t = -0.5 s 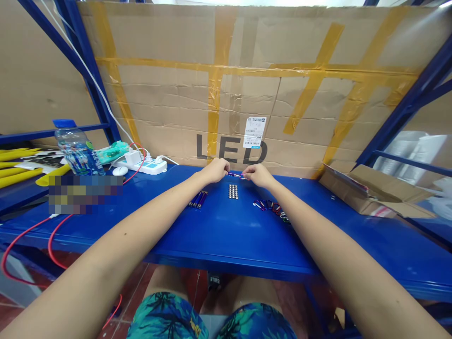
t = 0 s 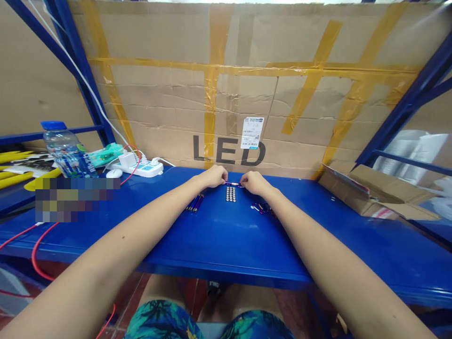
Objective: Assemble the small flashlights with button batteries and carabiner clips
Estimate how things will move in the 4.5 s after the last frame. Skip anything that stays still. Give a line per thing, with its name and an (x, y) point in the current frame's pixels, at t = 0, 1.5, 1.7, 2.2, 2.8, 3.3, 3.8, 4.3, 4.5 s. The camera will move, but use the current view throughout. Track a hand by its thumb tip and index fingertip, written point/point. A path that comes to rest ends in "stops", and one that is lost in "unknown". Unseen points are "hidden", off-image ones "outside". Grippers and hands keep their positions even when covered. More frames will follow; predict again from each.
left hand: (224, 182)/(226, 183) (225, 185)/(229, 183) (225, 185)/(229, 183) (225, 184)/(229, 183) (225, 185)/(229, 182) (222, 178)/(224, 175) (210, 187)/(212, 189) (196, 201)/(202, 195) (198, 202)/(203, 195)
right hand: (244, 183)/(239, 185) (242, 183)/(236, 185) (241, 183)/(236, 185) (241, 184)/(237, 185) (241, 185)/(237, 184) (246, 177)/(240, 178) (239, 185)/(235, 189) (234, 201)/(231, 205) (234, 201)/(231, 205)

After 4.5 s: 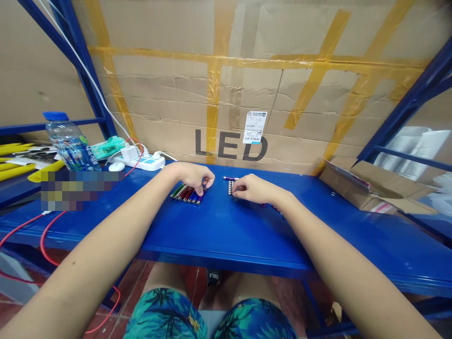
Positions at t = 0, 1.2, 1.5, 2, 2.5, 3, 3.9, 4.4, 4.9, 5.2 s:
blue mini flashlight body: (200, 197) (200, 197) (200, 197) (200, 197) (205, 201) (218, 208) (253, 186) (253, 187) (253, 188) (249, 190)
left hand: (200, 194)/(205, 188) (206, 188)/(211, 187) (216, 193)/(222, 193) (202, 192)/(211, 190) (204, 196)/(213, 197) (209, 205)/(213, 204) (231, 194)/(236, 200) (232, 193)/(235, 199) unknown
right hand: (237, 194)/(233, 198) (236, 192)/(233, 195) (237, 191)/(234, 195) (236, 191)/(233, 195) (236, 191)/(233, 195) (227, 198)/(235, 203) (250, 187)/(255, 189) (250, 189)/(254, 191) (251, 190)/(254, 192) (251, 194)/(247, 194)

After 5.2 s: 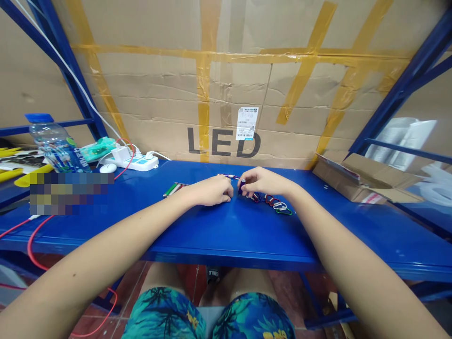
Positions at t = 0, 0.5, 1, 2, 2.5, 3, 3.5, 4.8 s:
blue mini flashlight body: (241, 186) (236, 189) (236, 188) (239, 189) (239, 186) (240, 184) (240, 178) (245, 173)
left hand: (229, 199)/(231, 202) (228, 201)/(228, 205) (229, 202)/(232, 202) (240, 191)/(241, 192) (240, 186)/(241, 188) (239, 186)/(241, 187) (238, 182)/(237, 183) (241, 188)/(227, 186)
right hand: (243, 191)/(239, 190) (240, 192)/(235, 193) (241, 192)/(236, 194) (242, 194)/(238, 196) (241, 188)/(244, 193) (241, 188)/(241, 192) (241, 181)/(237, 185) (237, 173)/(244, 174)

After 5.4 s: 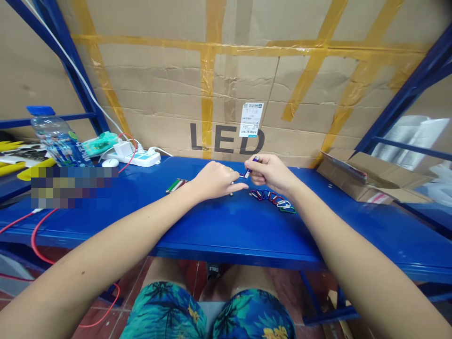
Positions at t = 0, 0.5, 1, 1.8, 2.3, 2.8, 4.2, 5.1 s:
blue mini flashlight body: (251, 169) (248, 171) (249, 172) (249, 175) (249, 177) (256, 166) (241, 183) (245, 179)
left hand: (246, 187)/(229, 182) (246, 182)/(235, 178) (245, 176)/(245, 173) (248, 179)/(247, 179) (244, 177)/(247, 178) (237, 171)/(238, 171) (225, 193)/(225, 196) (245, 175)/(246, 179)
right hand: (242, 166)/(250, 172) (241, 167)/(250, 172) (244, 167)/(252, 169) (245, 169)/(250, 170) (244, 171)/(245, 174) (252, 172)/(252, 170) (240, 196)/(238, 194) (241, 187)/(240, 186)

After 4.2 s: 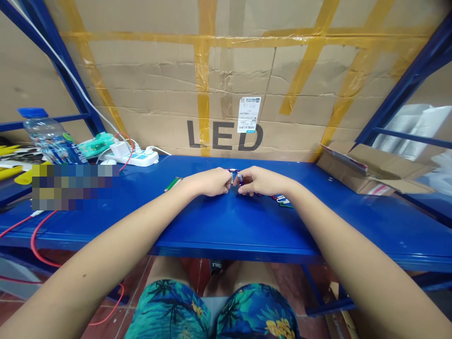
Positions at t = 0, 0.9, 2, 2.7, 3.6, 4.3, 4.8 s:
left hand: (224, 190)/(224, 193) (243, 171)/(244, 175) (239, 173)/(243, 178) (226, 172)/(232, 176) (219, 192)/(223, 194) (234, 170)/(236, 174) (233, 173)/(237, 175)
right hand: (239, 193)/(237, 190) (240, 184)/(239, 182) (238, 181)/(238, 183) (238, 184)/(233, 183) (236, 193)/(235, 191) (236, 186)/(234, 184) (235, 185)/(233, 183)

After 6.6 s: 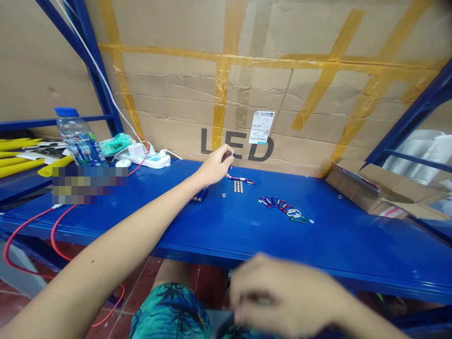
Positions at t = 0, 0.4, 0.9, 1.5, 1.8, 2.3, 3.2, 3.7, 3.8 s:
blue mini flashlight body: (232, 156) (225, 155) (236, 170) (243, 170) (242, 175) (243, 181) (244, 182) (250, 183) (249, 181)
silver flashlight end cap: (224, 195) (234, 183) (248, 167) (249, 170) (247, 175) (250, 182) (253, 183) stops
left hand: (233, 159)/(234, 159) (227, 158)/(227, 156) (238, 171)/(241, 172) (243, 168)/(239, 180) (244, 174)/(242, 181) (246, 184)/(244, 185) (252, 184)/(249, 185) (250, 183)/(249, 189) (249, 180)/(249, 185)

